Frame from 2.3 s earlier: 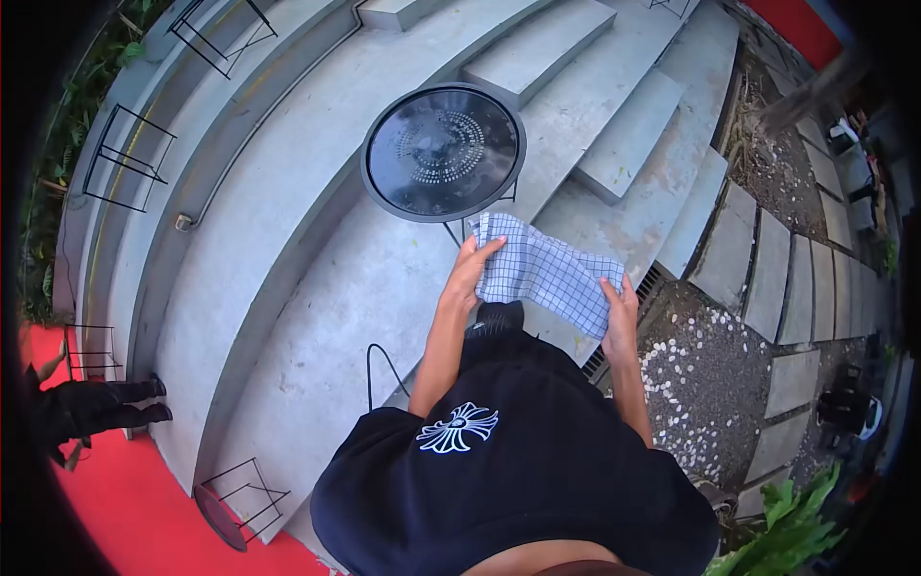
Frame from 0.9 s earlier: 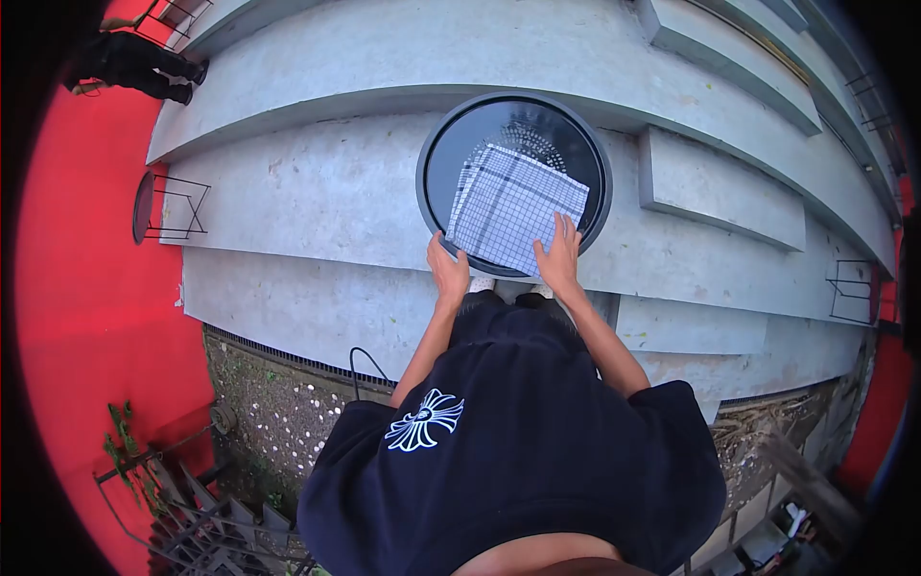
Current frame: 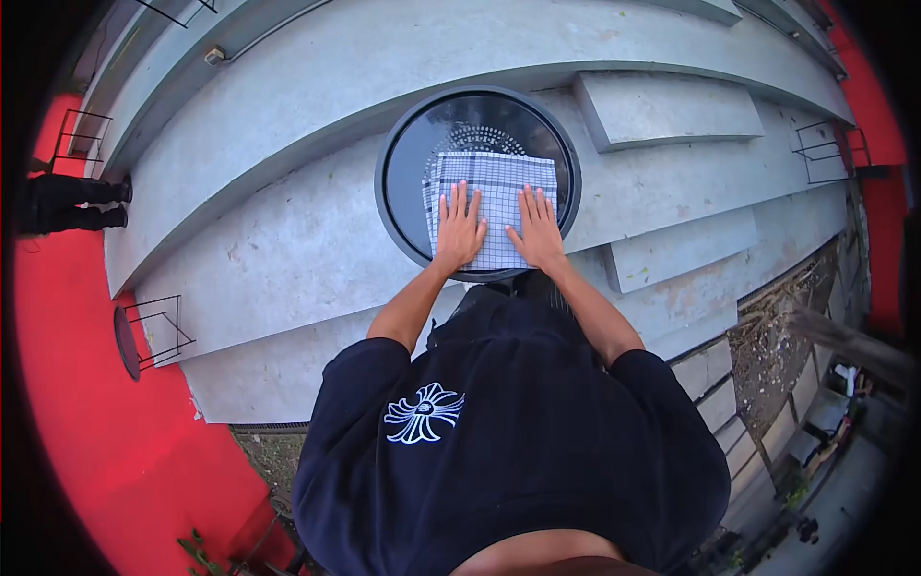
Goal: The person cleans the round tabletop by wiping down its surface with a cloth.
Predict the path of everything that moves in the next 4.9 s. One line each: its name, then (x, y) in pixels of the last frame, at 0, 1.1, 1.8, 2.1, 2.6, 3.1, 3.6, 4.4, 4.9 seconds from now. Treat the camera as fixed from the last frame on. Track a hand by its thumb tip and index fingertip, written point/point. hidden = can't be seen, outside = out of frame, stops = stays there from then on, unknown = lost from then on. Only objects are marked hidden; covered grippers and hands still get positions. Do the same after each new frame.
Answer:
blue and white checkered cloth: (492, 206) (453, 177) (459, 206) (516, 228) (517, 229) (522, 238) (475, 242) (443, 233) (455, 139)
left hand: (484, 220)/(477, 190) (459, 197)/(433, 176) (465, 223)/(440, 201) (515, 275)/(519, 254) (406, 267)/(388, 262) (403, 248)/(416, 251) stops
right hand: (508, 227)/(524, 191) (455, 166)/(466, 132) (449, 205)/(441, 176) (530, 230)/(511, 208) (504, 244)/(496, 212) (511, 254)/(502, 223) (460, 262)/(435, 241) (433, 242)/(408, 237) (442, 128)/(446, 105)

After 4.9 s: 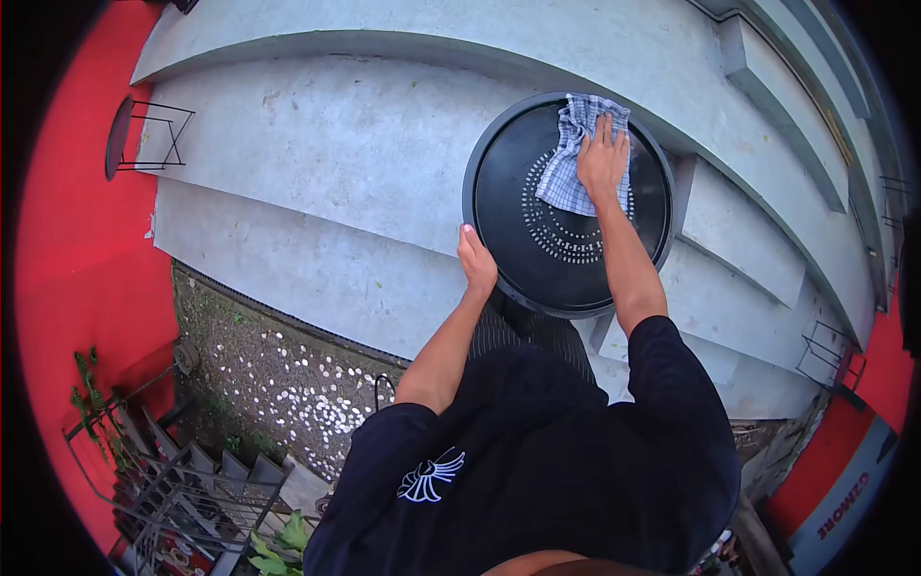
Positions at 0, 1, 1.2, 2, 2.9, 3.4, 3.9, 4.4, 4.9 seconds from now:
blue and white checkered cloth: (587, 154) (636, 240) (633, 220) (624, 235) (632, 193) (599, 281) (627, 159) (620, 156) (643, 231)
right hand: (584, 135)/(602, 117) (627, 216)/(658, 203) (618, 188)/(647, 174) (621, 211)/(650, 198) (623, 168)/(651, 153) (598, 271)/(635, 259) (611, 130)/(639, 110) (608, 127)/(633, 106) (646, 208)/(678, 199)

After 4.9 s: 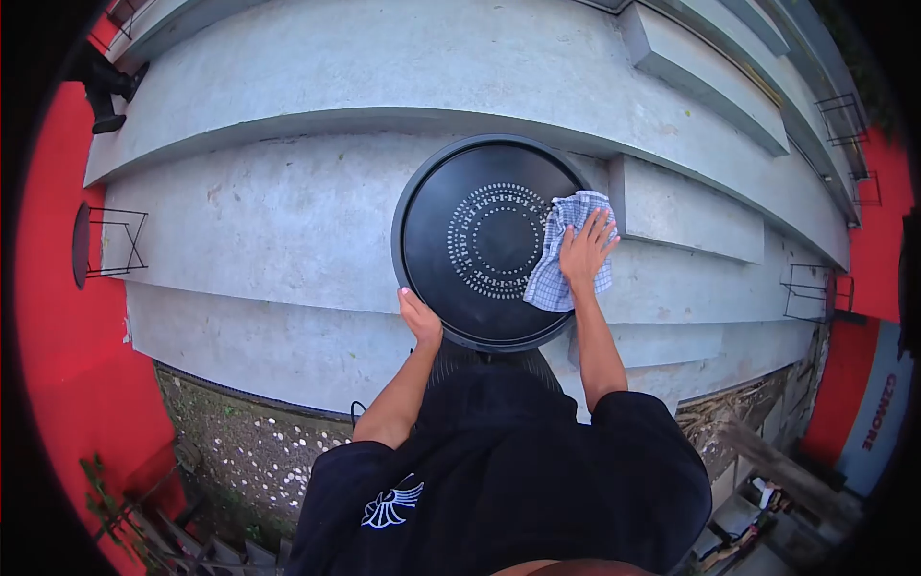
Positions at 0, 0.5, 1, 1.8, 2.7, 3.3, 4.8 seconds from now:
blue and white checkered cloth: (573, 251) (425, 238) (524, 226) (447, 260) (490, 318) (451, 237) (552, 285)
left hand: (402, 289)/(413, 288) (401, 288)/(413, 294) (402, 265)/(405, 279) (398, 269)/(407, 275) (392, 267)/(417, 280) (392, 268)/(410, 287) (396, 266)/(417, 267)
right hand: (570, 228)/(600, 209) (387, 246)/(374, 213) (516, 201)/(539, 179) (415, 265)/(408, 232) (484, 338)/(453, 318) (424, 232)/(428, 210) (546, 263)/(577, 251)

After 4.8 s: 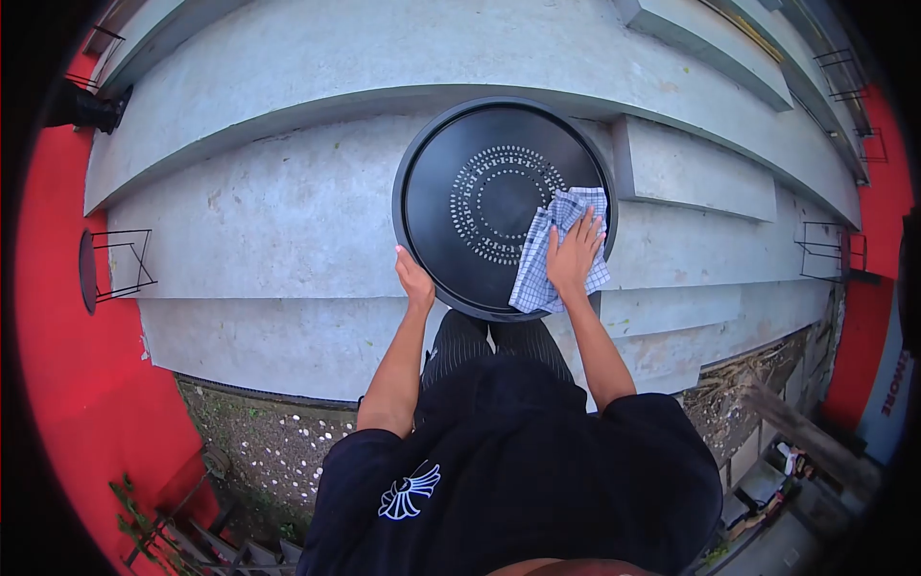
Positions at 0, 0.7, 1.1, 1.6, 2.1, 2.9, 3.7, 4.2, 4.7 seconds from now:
blue and white checkered cloth: (563, 251) (505, 273) (551, 196) (549, 270) (507, 282) (555, 241) (529, 219) (510, 199) (544, 226)
right hand: (554, 228)/(586, 214) (475, 270)/(487, 231) (530, 165)/(566, 150) (528, 274)/(560, 242) (479, 295)/(512, 259) (534, 233)/(574, 209) (542, 202)/(559, 174) (490, 173)/(519, 148) (533, 212)/(562, 184)

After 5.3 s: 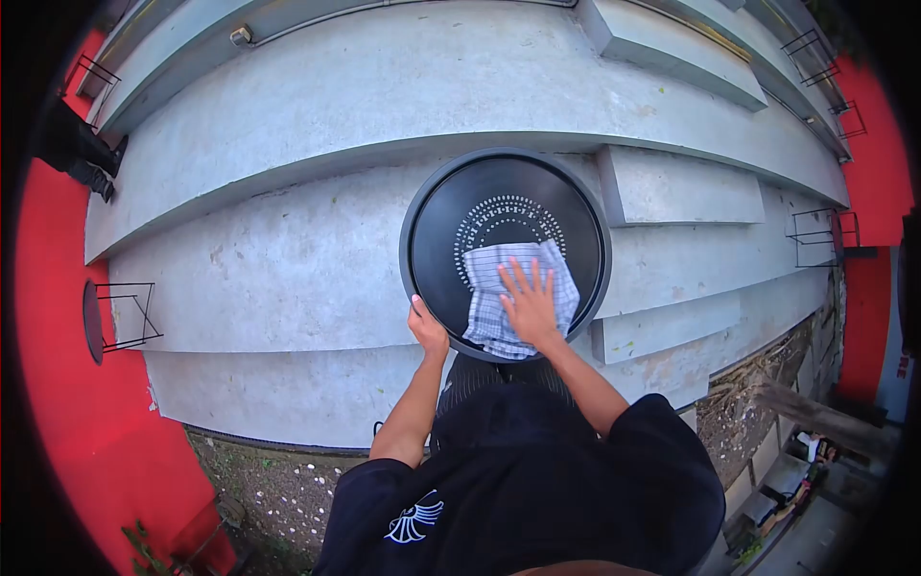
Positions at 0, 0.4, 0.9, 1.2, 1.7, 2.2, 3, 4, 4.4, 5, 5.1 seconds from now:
blue and white checkered cloth: (518, 297) (500, 220) (482, 235) (542, 234) (543, 246) (486, 307) (538, 304) (500, 292) (502, 221) (536, 234) (521, 226)
right hand: (503, 298)/(501, 267) (469, 210)/(488, 180) (446, 232)/(453, 192) (538, 221)/(559, 195) (524, 226)/(556, 196) (462, 334)/(449, 299) (522, 335)/(511, 301) (467, 318)/(463, 274) (476, 208)/(484, 171) (519, 211)/(541, 184) (494, 207)/(512, 178)

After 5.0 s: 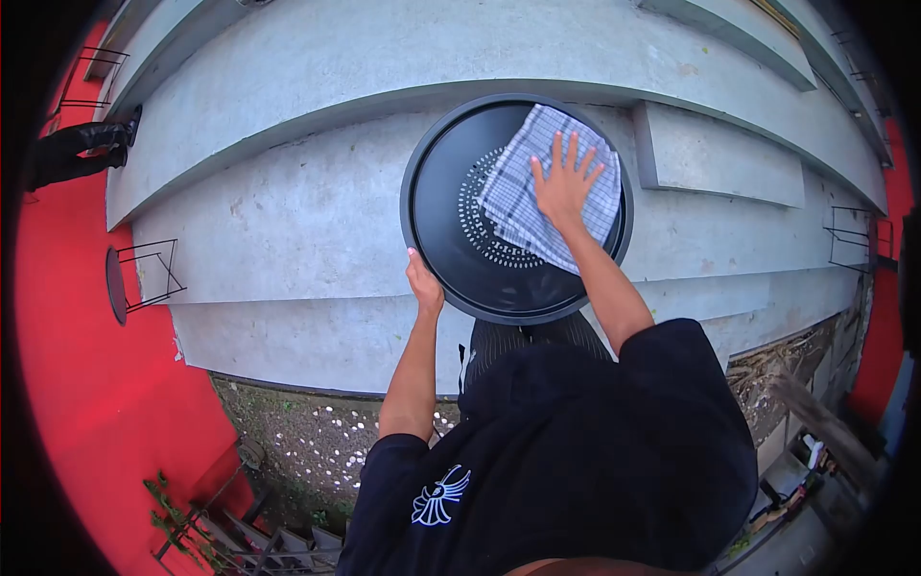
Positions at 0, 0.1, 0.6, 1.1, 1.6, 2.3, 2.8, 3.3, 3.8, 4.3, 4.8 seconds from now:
blue and white checkered cloth: (553, 186) (536, 176) (562, 245) (482, 189) (517, 157) (516, 153) (472, 194) (568, 227) (496, 239) (553, 181) (522, 252)
right hand: (535, 160)/(560, 133) (507, 155)/(527, 124) (534, 253)/(538, 214) (445, 204)/(442, 168) (485, 146)/(489, 111) (483, 136)/(500, 107) (438, 199)/(424, 168) (565, 215)/(583, 185) (464, 256)/(458, 220) (526, 169)/(543, 137) (495, 263)/(503, 222)

